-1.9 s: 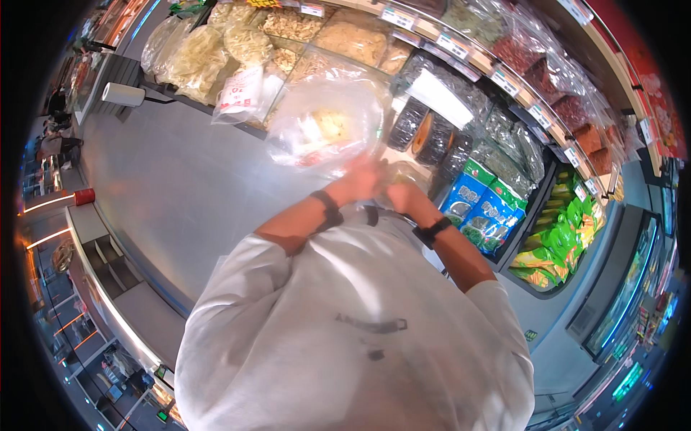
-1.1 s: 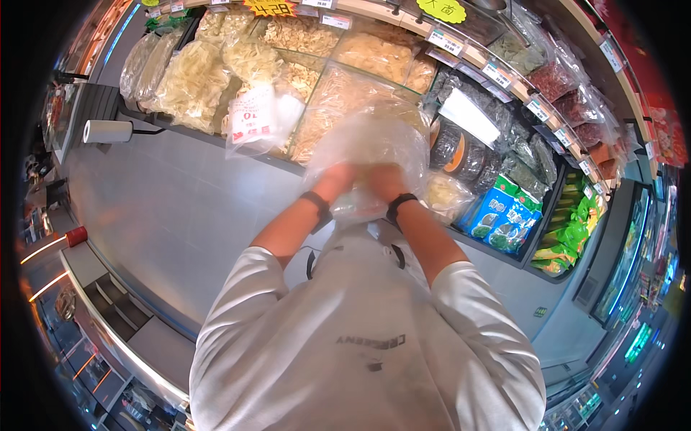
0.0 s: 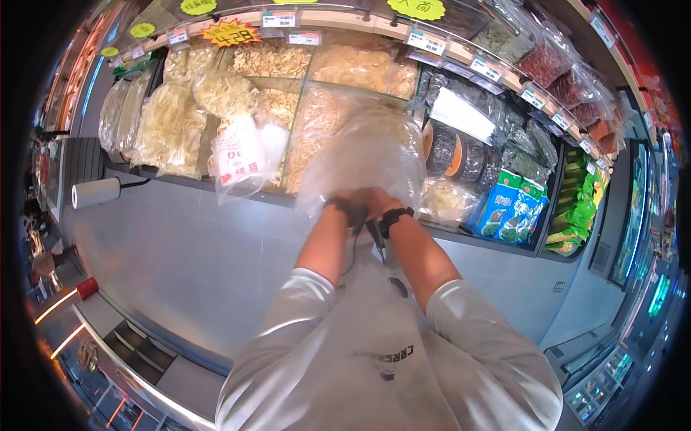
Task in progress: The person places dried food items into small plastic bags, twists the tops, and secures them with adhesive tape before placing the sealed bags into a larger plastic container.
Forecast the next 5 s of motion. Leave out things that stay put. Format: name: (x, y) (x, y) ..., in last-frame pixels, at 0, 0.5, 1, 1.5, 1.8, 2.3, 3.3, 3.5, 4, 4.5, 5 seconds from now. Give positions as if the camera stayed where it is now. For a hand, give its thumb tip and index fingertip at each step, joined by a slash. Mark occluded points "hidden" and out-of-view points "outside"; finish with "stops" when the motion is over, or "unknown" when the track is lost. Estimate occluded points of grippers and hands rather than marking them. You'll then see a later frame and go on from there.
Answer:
handful of pale dried strips: hidden hidden hidden hidden hidden hidden (383, 204) (377, 209) (417, 264) hidden hidden
left hand: (373, 186)/(371, 180) (372, 202)/(369, 189) (356, 153)/(371, 156) (365, 174)/(377, 178) (360, 179)/(374, 181) (364, 186)/(377, 186) (375, 219)/(370, 207) (373, 238)/(363, 223) (425, 292)/(412, 273) (459, 228)/(448, 229) (462, 232)/(448, 234)
right hand: (357, 202)/(354, 197) (371, 196)/(367, 189) (368, 187)/(357, 184) (371, 176)/(359, 180) (371, 180)/(360, 185) (366, 183)/(356, 190) (381, 215)/(373, 232) (367, 225)/(349, 237) (417, 273)/(398, 280) (453, 221)/(442, 218) (458, 224)/(448, 219)

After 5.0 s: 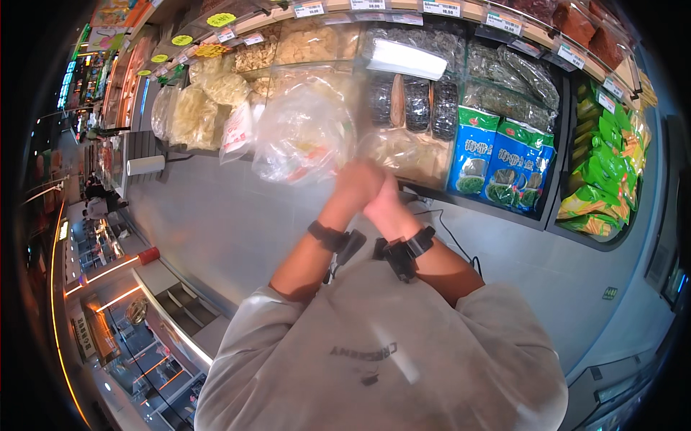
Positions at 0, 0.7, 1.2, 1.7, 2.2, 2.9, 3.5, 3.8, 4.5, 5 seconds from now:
small clear bag of dried food: (391, 150) (391, 150) (391, 150) (391, 150) (391, 150) (391, 150) (429, 152) (419, 151) (412, 144) (416, 146)
handful of pale dried strips: hidden (421, 166) (413, 165) (427, 157) (428, 143) hidden hidden (413, 166) (415, 161) (433, 148)
left hand: (380, 170)/(372, 175) (425, 174)/(420, 173) (434, 184)/(428, 187) (433, 167)/(429, 164) (420, 148)/(423, 141) (412, 138)/(411, 140) (418, 158)/(420, 154) (408, 154)/(414, 154) (403, 156)/(408, 150) (404, 158)/(409, 150)
right hand: (380, 163)/(365, 157) (427, 173)/(412, 162) (430, 174)/(418, 162) (434, 162)/(424, 154) (420, 144)/(411, 135) (410, 144)/(406, 136) (423, 152)/(420, 152) (421, 156)/(418, 156) (416, 148)/(412, 151) (421, 150)/(432, 150)

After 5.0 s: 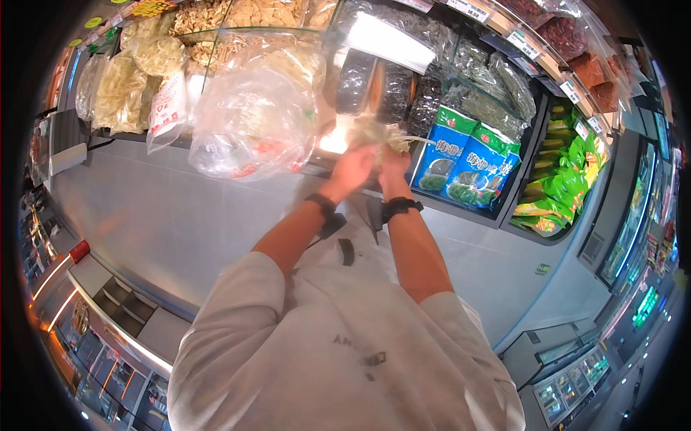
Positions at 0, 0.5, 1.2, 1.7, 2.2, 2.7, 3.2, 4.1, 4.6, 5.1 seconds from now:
large clear plastic bag with red print: (255, 121) (255, 121) (255, 121) (255, 121) (255, 121) (255, 121) (255, 121) (255, 121) (262, 113) (271, 117)
small clear bag of dried food: (378, 136) (378, 139) (385, 146) (359, 149) (356, 146) (371, 151) stops
left hand: (372, 155)/(377, 145) (369, 166)/(375, 154) (366, 165)/(368, 152) (327, 154)/(327, 149) (325, 160)/(324, 152) (357, 180)/(361, 175) (297, 386)/(295, 390) unknown
right hand: (384, 142)/(394, 142) (369, 162)/(383, 154) (360, 160)/(356, 156) (381, 155)/(383, 147) (382, 151)/(383, 153) (381, 163)/(383, 172) (389, 172)/(388, 176) (268, 168)/(271, 164) (275, 122)/(281, 116) (268, 124)/(276, 115)

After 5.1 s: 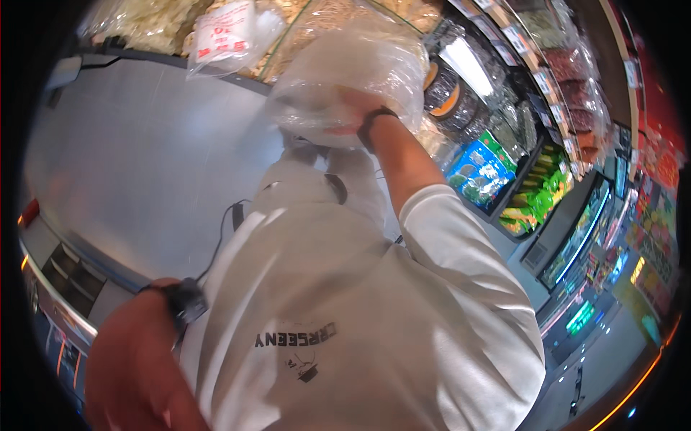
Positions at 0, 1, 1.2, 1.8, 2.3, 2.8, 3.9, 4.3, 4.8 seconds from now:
large clear plastic bag with red print: (345, 88) (351, 92) (347, 90) (354, 82) (359, 76) (355, 86) (359, 79) (352, 75) (349, 79)
right hand: (340, 94)/(344, 87) (372, 105)/(365, 115) (368, 91)/(361, 98) (385, 72)/(381, 78) (381, 73)/(381, 78) (373, 68)/(375, 73) (380, 86)/(371, 83) (377, 70)/(370, 65) (373, 71)/(372, 67)

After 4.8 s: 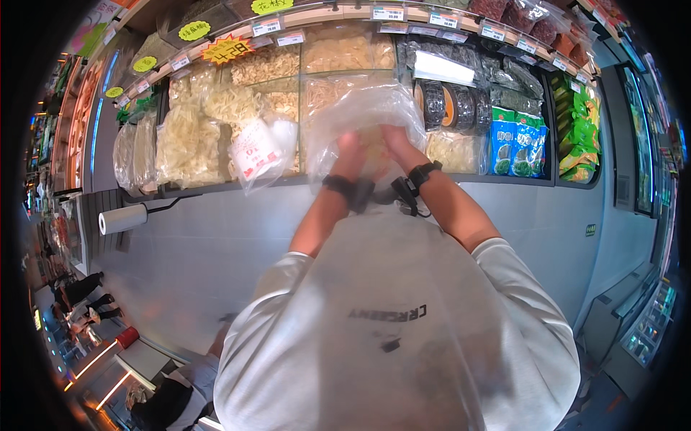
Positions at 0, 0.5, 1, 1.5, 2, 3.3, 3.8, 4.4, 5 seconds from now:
handful of pale dried strips: (371, 148) (365, 137) (358, 139) (349, 149) (352, 176) (486, 160) (473, 160) (450, 160) (449, 162)
left hand: (359, 132)/(360, 125) (350, 128)/(362, 119) (339, 129)/(360, 123) (322, 147)/(347, 136) (321, 180)/(338, 164) (467, 153)/(483, 153) (452, 151)/(464, 150) (443, 150)/(446, 151) (448, 166)/(445, 160)
right hand: (375, 121)/(374, 119) (371, 126)/(372, 127) (361, 141)/(365, 129) (361, 152)/(359, 141) (367, 178)/(360, 165) (494, 165)/(493, 158) (480, 165)/(479, 157) (458, 157)/(456, 149) (452, 161)/(454, 154)

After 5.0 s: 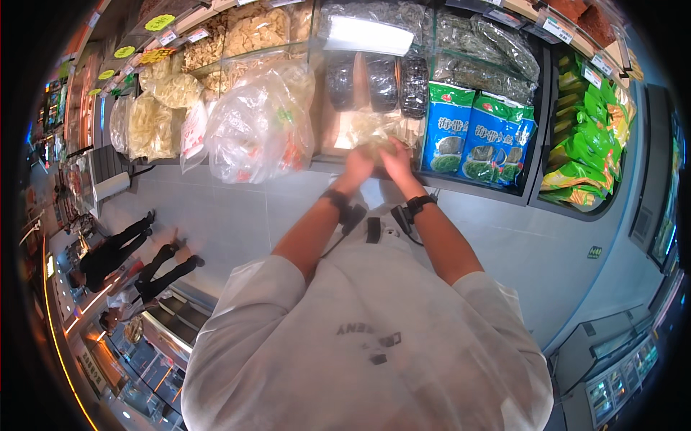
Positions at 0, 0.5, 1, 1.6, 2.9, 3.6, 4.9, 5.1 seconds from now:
large clear plastic bag with red print: (260, 125) (260, 125) (260, 125) (260, 125) (260, 125) (260, 125) (293, 121) (297, 114)
small clear bag of dried food: (368, 131) (367, 134) (360, 134) (356, 128) (367, 143) (348, 148) hidden hidden
left hand: (369, 154)/(371, 145) (359, 150)/(355, 144) (344, 151)/(340, 144) (336, 151)/(340, 135) (326, 171)/(328, 178) (336, 170)/(335, 173) (285, 127)/(283, 120) (283, 115)/(287, 116)
right hand: (381, 147)/(390, 138) (376, 152)/(384, 141) (369, 152)/(370, 139) (370, 161)/(352, 148) (403, 130)/(407, 127) (365, 159)/(368, 160) (303, 105)/(312, 104) (300, 105)/(314, 102)

